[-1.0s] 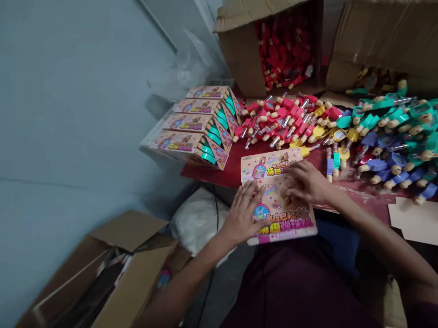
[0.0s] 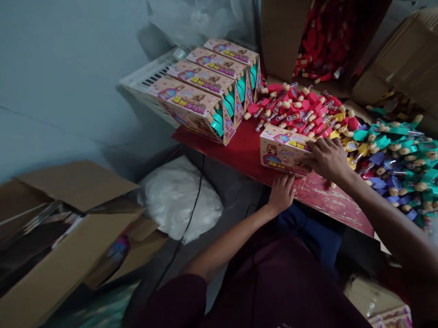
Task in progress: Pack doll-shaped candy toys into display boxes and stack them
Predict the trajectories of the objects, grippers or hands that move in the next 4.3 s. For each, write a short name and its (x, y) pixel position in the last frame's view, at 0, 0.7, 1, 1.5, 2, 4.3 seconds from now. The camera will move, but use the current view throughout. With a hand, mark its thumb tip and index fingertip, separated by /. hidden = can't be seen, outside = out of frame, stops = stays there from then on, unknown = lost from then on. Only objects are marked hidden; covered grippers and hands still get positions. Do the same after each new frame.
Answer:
left hand: (294, 189)/(294, 173) (294, 185)/(299, 175) (284, 173)/(284, 166) (275, 162)/(267, 153) (277, 163)/(267, 154) unknown
right hand: (305, 159)/(308, 146) (307, 163)/(309, 143) (307, 163)/(311, 142) (308, 162)/(310, 143) (292, 153)/(299, 131) (219, 63)/(214, 58)

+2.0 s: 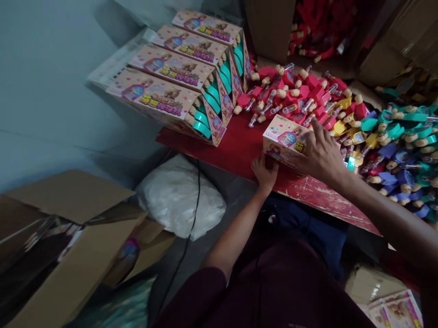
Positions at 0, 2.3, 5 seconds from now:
pink display box filled with candy toys: (289, 146) hidden (135, 95)
right hand: (291, 157)/(298, 128) (179, 42)/(175, 36) (299, 166)/(293, 159)

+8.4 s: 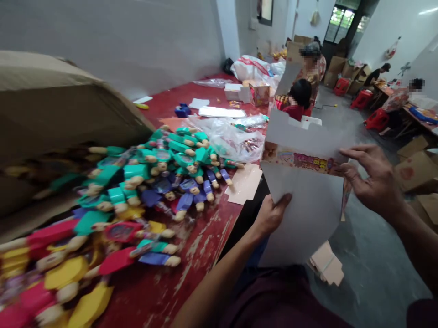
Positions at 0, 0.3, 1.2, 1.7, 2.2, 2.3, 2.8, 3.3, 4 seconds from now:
pink display box with white-backed lid: (302, 187) (218, 190) outside outside outside outside outside outside outside
left hand: (289, 195)/(293, 192) (220, 200)/(226, 195) unknown
right hand: (343, 164)/(340, 147) (242, 141)/(245, 100) outside outside (187, 308)/(184, 321) outside/(183, 327) (185, 327)/outside outside (173, 286)/(177, 287)

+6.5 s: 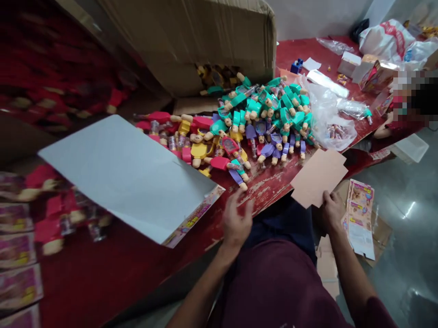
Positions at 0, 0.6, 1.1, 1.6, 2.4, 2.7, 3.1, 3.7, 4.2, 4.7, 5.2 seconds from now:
pink display box with white-backed lid: (164, 196) (164, 196) (164, 196) (164, 196) (164, 196) (153, 196) (183, 177) (186, 190) (211, 181) (214, 172) (217, 171)
brown cardboard insert: (302, 172) (282, 191) (274, 210) (323, 176) (272, 201) (272, 173) (251, 185) (216, 205) (238, 205) (236, 201) (243, 203)
left hand: (250, 200)/(243, 188) (279, 197)/(273, 186) (275, 201)/(258, 175) (259, 192)/(252, 181) (250, 205)/(254, 199) (203, 202)/(195, 189) (220, 222)/(223, 220) (205, 226)/(170, 231) (227, 224)/(219, 222) (225, 222)/(218, 209) (233, 213)/(227, 202)

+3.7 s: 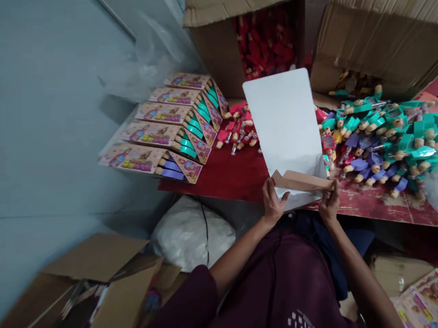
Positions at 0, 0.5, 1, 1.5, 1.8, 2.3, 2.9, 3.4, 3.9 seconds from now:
pink display box with white-backed lid: (293, 159) (304, 163) (311, 158) (314, 159) (315, 160) (314, 166) (334, 172) (302, 159) (253, 156)
brown cardboard insert: (303, 182) (314, 194) (315, 190) (318, 195) (312, 196) (315, 199) (313, 201) (299, 184) (271, 182)
left hand: (287, 191)/(271, 178) (295, 201)/(289, 195) (295, 199)/(297, 186) (305, 198)/(304, 186) (304, 192)/(302, 190) (305, 205)/(311, 195) (310, 209)/(311, 193) (301, 192)/(297, 176) (273, 192)/(266, 178)
right hand: (326, 192)/(336, 179) (338, 196)/(342, 181) (341, 198)/(332, 181) (341, 194)/(335, 183) (323, 194)/(320, 185) (316, 199)/(316, 192) (315, 208)/(314, 199) (309, 195)/(305, 187) (319, 164)/(319, 161)

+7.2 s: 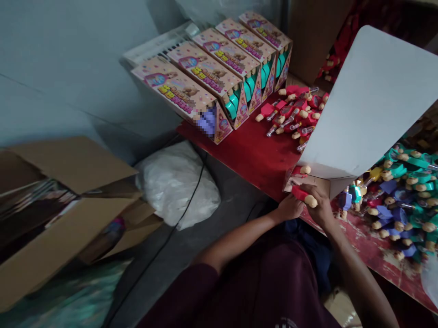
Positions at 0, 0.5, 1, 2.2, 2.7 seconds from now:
red doll-shaped candy toy: (301, 194) (296, 179) stops
red doll-shaped candy toy: hidden hidden (294, 135) (303, 208) (300, 197)
left hand: (302, 206)/(305, 200) (302, 212)/(305, 206) (300, 128)/(298, 134) (307, 179)/(313, 164) (309, 176)/(316, 163)
right hand: (305, 196)/(297, 187) (295, 186)/(307, 179) (313, 209)/(316, 205) (301, 212)/(301, 201) (301, 204)/(298, 191)

